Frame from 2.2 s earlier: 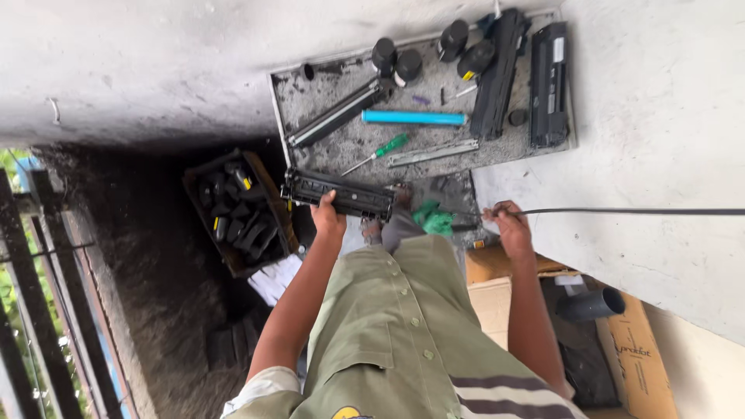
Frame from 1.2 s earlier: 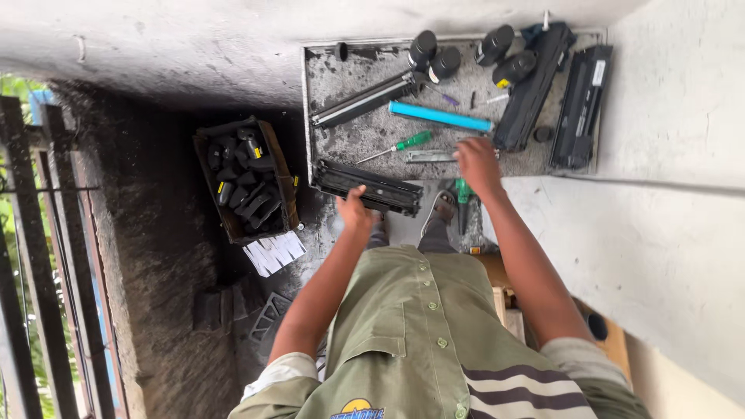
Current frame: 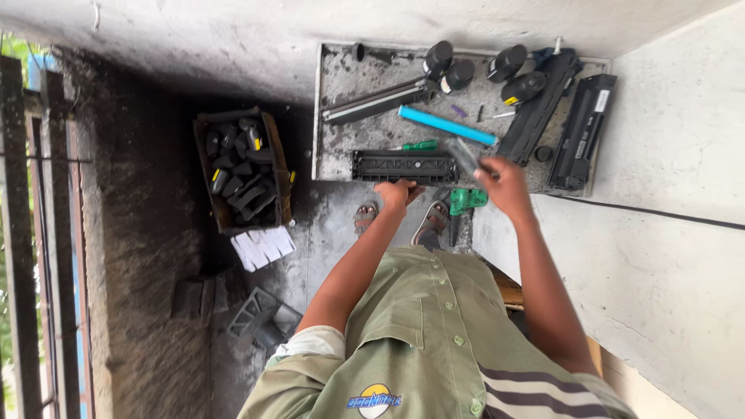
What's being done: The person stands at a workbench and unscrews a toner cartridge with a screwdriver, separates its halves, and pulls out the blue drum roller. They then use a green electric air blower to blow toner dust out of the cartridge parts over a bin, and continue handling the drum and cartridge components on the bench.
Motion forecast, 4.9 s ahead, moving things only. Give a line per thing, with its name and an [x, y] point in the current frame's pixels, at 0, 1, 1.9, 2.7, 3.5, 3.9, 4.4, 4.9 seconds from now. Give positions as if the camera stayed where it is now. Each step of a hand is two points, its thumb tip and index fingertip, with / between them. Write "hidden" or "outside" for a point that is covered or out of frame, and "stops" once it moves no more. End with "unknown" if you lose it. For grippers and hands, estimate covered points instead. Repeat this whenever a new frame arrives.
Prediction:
silver metal wiper blade: [468, 159] [444, 175] [451, 173] [437, 177] [403, 171] stops
left hand: [414, 178]/[392, 180] [410, 200]/[412, 197] [410, 200]/[415, 198] [405, 204]/[403, 203] [361, 187]/[366, 164] [356, 179]/[356, 143] [357, 180]/[356, 143] [355, 180]/[364, 158]
right hand: [474, 173]/[478, 160] [476, 174]/[457, 154] [476, 189]/[456, 155] [455, 179]/[470, 161] [437, 187]/[436, 184] [429, 178]/[425, 172] [425, 184]/[419, 176] [402, 192]/[408, 171]

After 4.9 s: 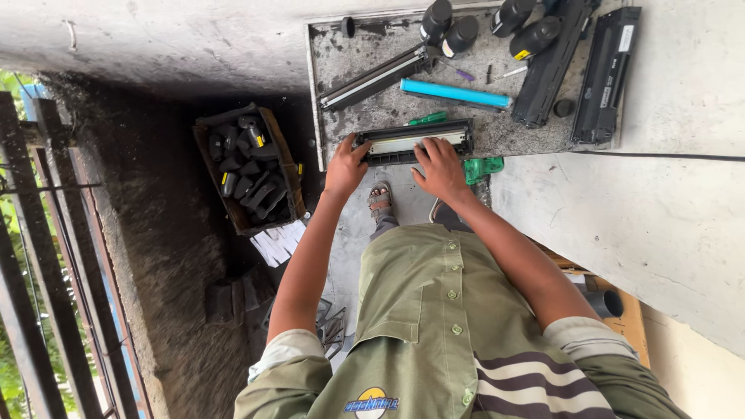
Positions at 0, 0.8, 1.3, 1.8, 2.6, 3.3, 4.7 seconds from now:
green-handled screwdriver: [412, 122] [406, 122] [429, 103] [506, 151] [533, 186] [536, 196] [510, 197]
left hand: [363, 165]/[370, 140] [363, 169]/[373, 152] [377, 154]/[377, 138] [402, 109]/[398, 103] [440, 116]/[439, 115] [459, 153]/[461, 149] [467, 147]/[469, 150]
right hand: [414, 170]/[418, 147] [430, 124]/[421, 113] [451, 113]/[450, 98] [514, 173]/[518, 164] [537, 208]/[540, 192] [541, 216]/[544, 201] [511, 220]/[514, 203]

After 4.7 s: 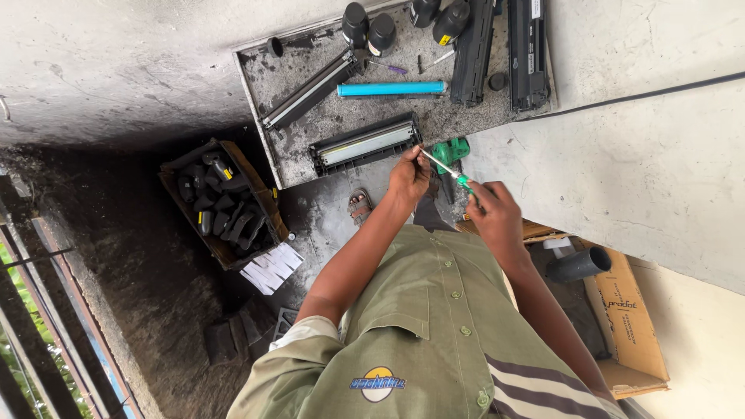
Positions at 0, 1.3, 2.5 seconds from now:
green-handled screwdriver: [456, 176] [438, 152] [425, 132]
left hand: [419, 138]/[422, 140] [424, 142]/[427, 134] [401, 163]/[399, 133]
right hand: [472, 198]/[470, 181] [448, 169]/[446, 152] [431, 141]/[432, 133]

